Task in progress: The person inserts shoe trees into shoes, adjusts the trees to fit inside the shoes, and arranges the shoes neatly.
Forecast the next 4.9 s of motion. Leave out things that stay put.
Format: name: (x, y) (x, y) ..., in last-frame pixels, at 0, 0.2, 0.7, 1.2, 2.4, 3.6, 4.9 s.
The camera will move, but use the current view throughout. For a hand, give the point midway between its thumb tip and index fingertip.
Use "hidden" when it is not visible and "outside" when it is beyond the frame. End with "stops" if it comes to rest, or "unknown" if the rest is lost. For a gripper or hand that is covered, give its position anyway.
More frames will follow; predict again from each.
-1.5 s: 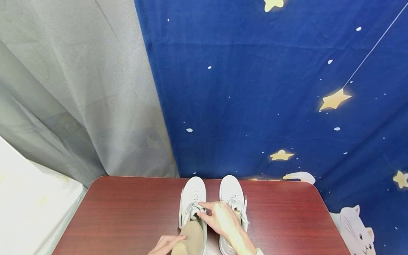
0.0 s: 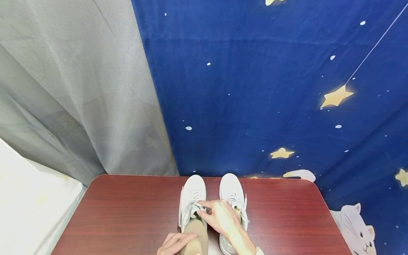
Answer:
left hand: (192, 247) (191, 245) (189, 247) (193, 244) (192, 234) (193, 231) (190, 235)

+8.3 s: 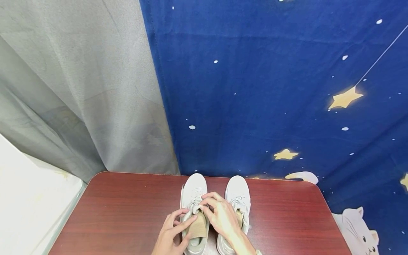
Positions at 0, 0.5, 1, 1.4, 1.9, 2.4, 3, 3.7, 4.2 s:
left hand: (190, 226) (189, 226) (188, 226) (187, 226) (188, 224) (190, 221) stops

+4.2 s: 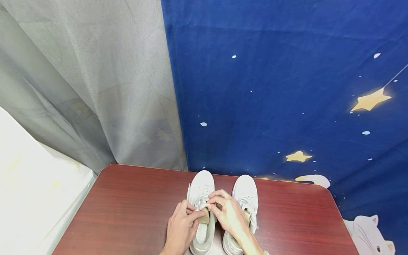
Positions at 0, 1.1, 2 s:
right hand: (204, 206) (203, 205) (213, 206)

